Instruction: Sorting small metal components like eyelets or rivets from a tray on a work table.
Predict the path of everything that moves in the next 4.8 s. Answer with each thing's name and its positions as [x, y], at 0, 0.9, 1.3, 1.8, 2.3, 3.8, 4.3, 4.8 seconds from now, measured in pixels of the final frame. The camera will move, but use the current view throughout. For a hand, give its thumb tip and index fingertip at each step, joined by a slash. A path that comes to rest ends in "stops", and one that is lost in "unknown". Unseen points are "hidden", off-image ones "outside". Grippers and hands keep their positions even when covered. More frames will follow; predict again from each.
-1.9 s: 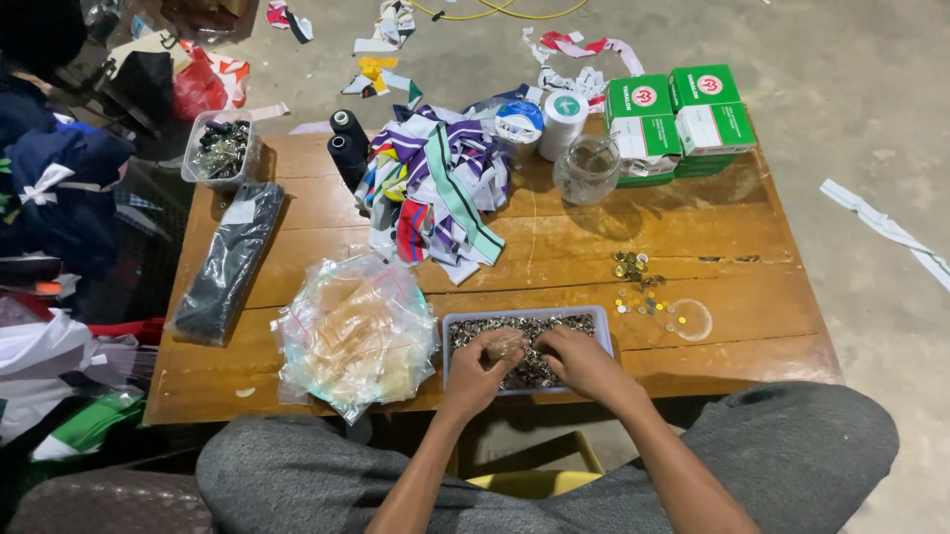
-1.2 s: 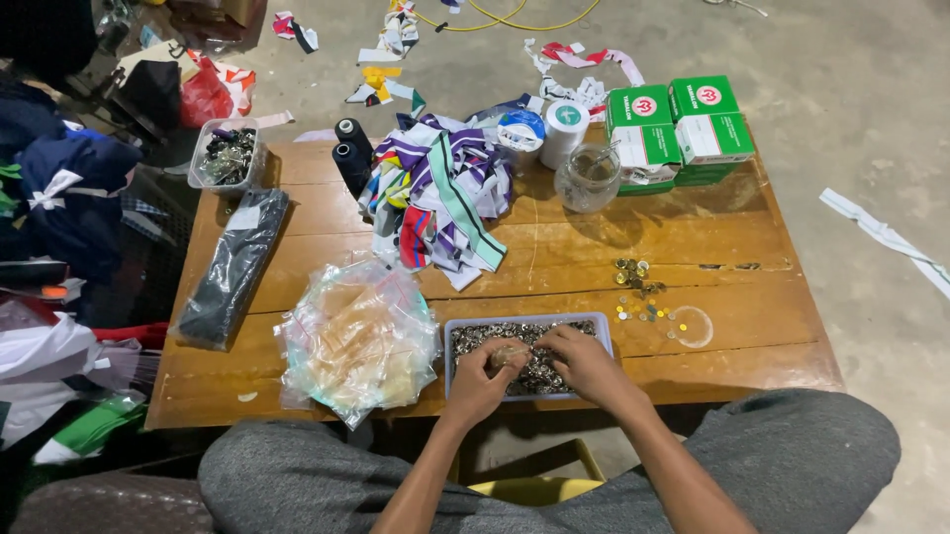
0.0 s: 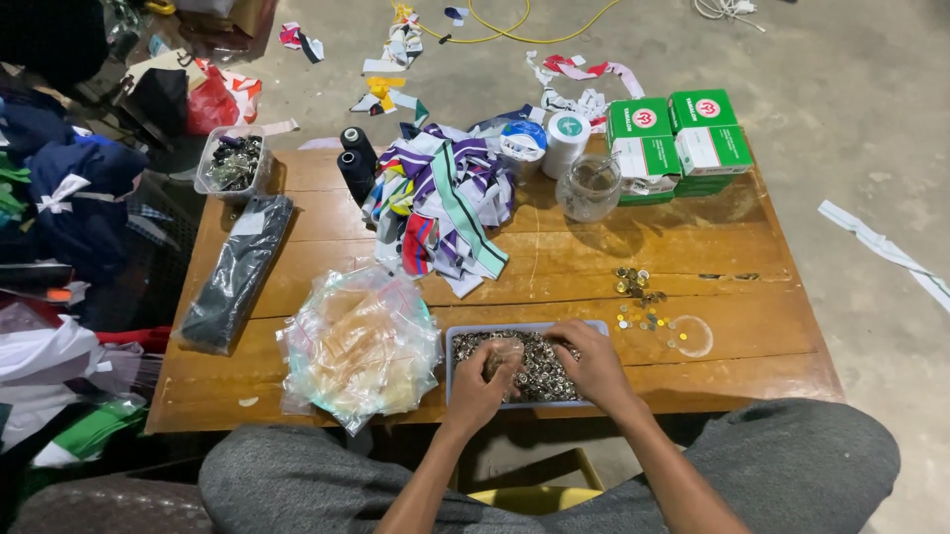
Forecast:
left hand: [516, 354]/[519, 350] [522, 362]/[511, 328] [516, 361]/[511, 337] [517, 364]/[511, 339] [518, 363]/[512, 338] [528, 381]/[518, 375] [520, 364]/[520, 360] [512, 356]/[515, 360]
right hand: [554, 348]/[544, 334] [537, 370]/[532, 341] [546, 362]/[535, 351] [541, 356]/[534, 346] [541, 354]/[534, 339] [532, 361]/[530, 341] [548, 341]/[541, 329] [536, 366]/[528, 357]

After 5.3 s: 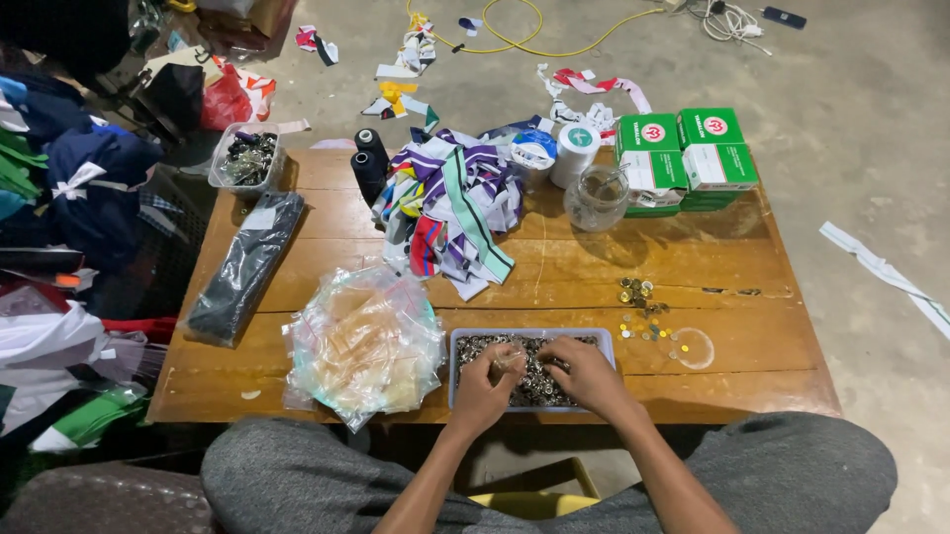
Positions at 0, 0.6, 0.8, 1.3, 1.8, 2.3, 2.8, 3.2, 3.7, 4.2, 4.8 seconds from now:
left hand: [522, 362]/[523, 363] [521, 360]/[522, 361] [523, 360]/[522, 361] [538, 381]/[532, 368] stops
right hand: [548, 369]/[537, 357] [551, 362]/[545, 350] [549, 358]/[543, 348] [537, 360]/[535, 348] [550, 349]/[546, 335] [550, 364]/[544, 352] [545, 366]/[542, 346] [552, 369]/[548, 361] stops

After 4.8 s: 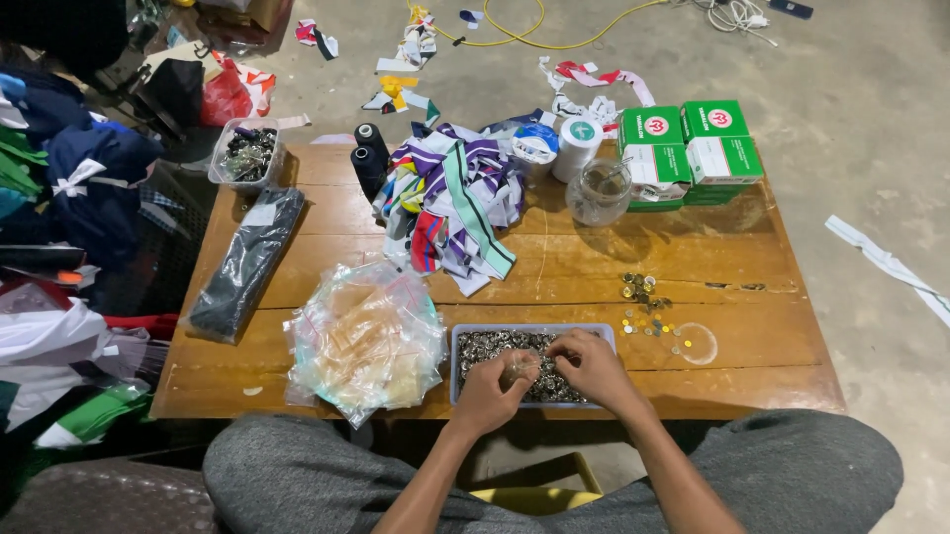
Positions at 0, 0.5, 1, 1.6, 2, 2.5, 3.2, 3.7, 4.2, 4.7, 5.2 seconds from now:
small clear plastic bag: [520, 366] [519, 367] [519, 368] [506, 346] [510, 349] [515, 359] [515, 356] [510, 352] stops
left hand: [540, 373]/[534, 367] [537, 372]/[533, 365] [531, 382]/[530, 362] [520, 356]/[511, 330] [524, 362]/[517, 340] [528, 362]/[525, 353] [528, 362]/[524, 340] stops
right hand: [556, 360]/[548, 354] [553, 366]/[545, 359] [543, 363]/[536, 355] [548, 362]/[542, 347] [557, 354]/[549, 344] [550, 351]/[551, 334] [550, 368]/[542, 351] [555, 365]/[550, 349] [551, 367]/[548, 353] [554, 349]/[541, 340] [547, 356]/[541, 341]

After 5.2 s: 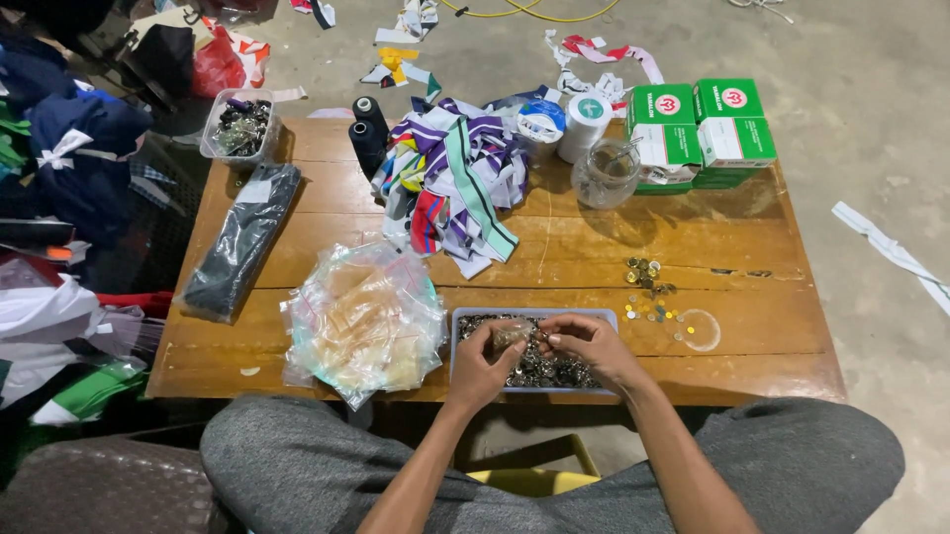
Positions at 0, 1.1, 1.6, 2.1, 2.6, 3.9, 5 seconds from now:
small clear plastic bag: [508, 335] [513, 339] [517, 339] [527, 349] [530, 356] [524, 348] [517, 343]
left hand: [526, 342]/[520, 325] [531, 355]/[523, 330] [538, 352]/[521, 318] [543, 364]/[542, 335] [531, 375]/[539, 349] [545, 358]/[529, 357] [538, 348]/[530, 332]
right hand: [549, 341]/[543, 326] [572, 343]/[563, 329] [557, 350]/[549, 341] [555, 336]/[555, 323] [549, 347]/[542, 338] [556, 358]/[551, 336] [552, 350]/[548, 336]

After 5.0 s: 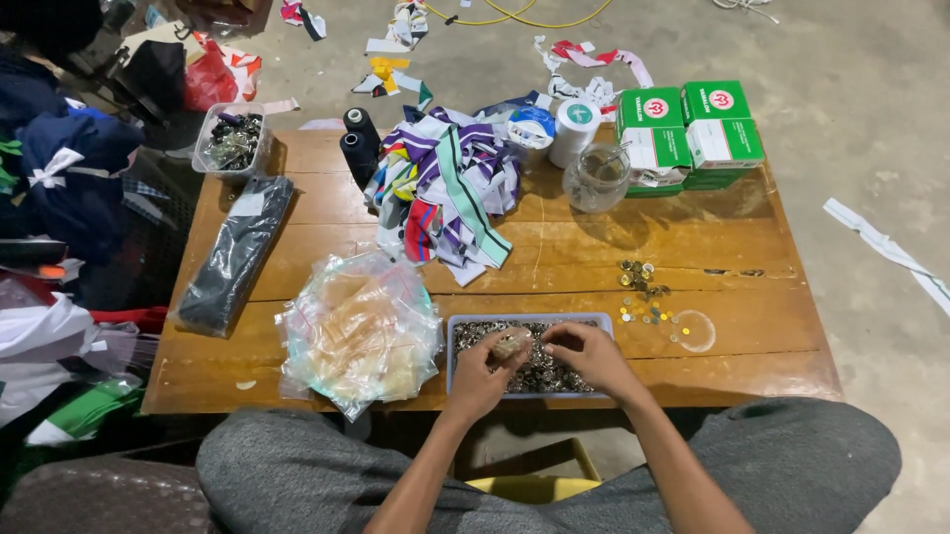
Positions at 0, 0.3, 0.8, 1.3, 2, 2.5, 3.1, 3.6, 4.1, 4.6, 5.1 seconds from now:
right hand: [547, 353]/[542, 339] [556, 338]/[546, 323] [548, 345]/[545, 324] [547, 343]/[541, 328] [545, 345]/[540, 329] [546, 339]/[538, 332] [544, 350]/[540, 332] [542, 352]/[539, 337] [547, 353]/[544, 335] [540, 339]/[527, 328] [570, 341]/[557, 318]

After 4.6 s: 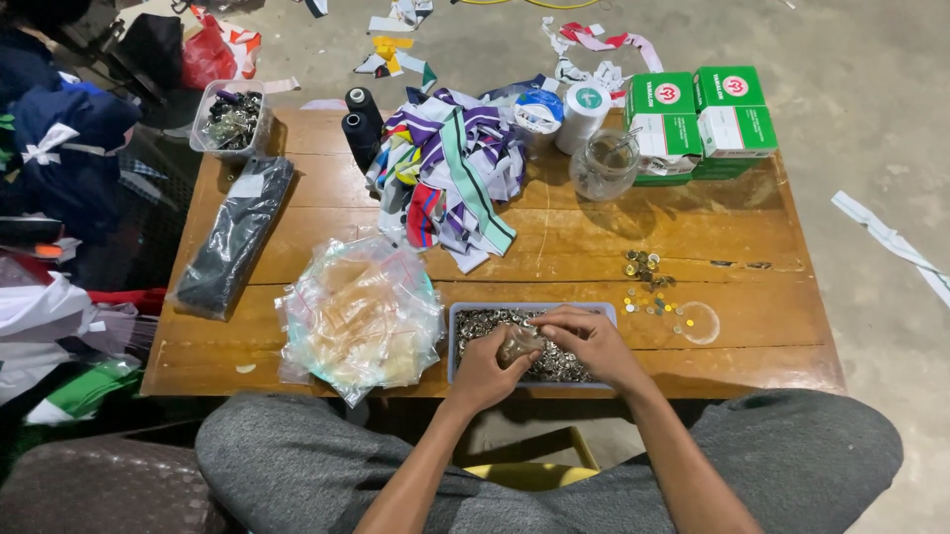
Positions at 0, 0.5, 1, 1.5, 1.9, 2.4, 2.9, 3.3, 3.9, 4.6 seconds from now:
small clear plastic bag: [520, 344] [516, 343] [517, 342] [491, 319] [498, 326] [521, 340] [522, 346] [522, 342] [499, 326] [515, 336]
left hand: [538, 354]/[526, 343] [536, 353]/[524, 342] [534, 354]/[527, 339] [513, 330]/[500, 303] [516, 333]/[509, 318] [531, 354]/[527, 341] [530, 360]/[536, 336] [521, 362]/[528, 332] [524, 336]/[511, 321] [533, 349]/[528, 325]
right hand: [544, 330]/[530, 318] [573, 332]/[560, 308] [538, 331]/[515, 317] [535, 343]/[525, 332] [529, 359]/[525, 346] [539, 334]/[534, 322] [537, 345]/[531, 336] [553, 329]/[546, 312] [546, 355]/[539, 342] [548, 326]/[548, 312]

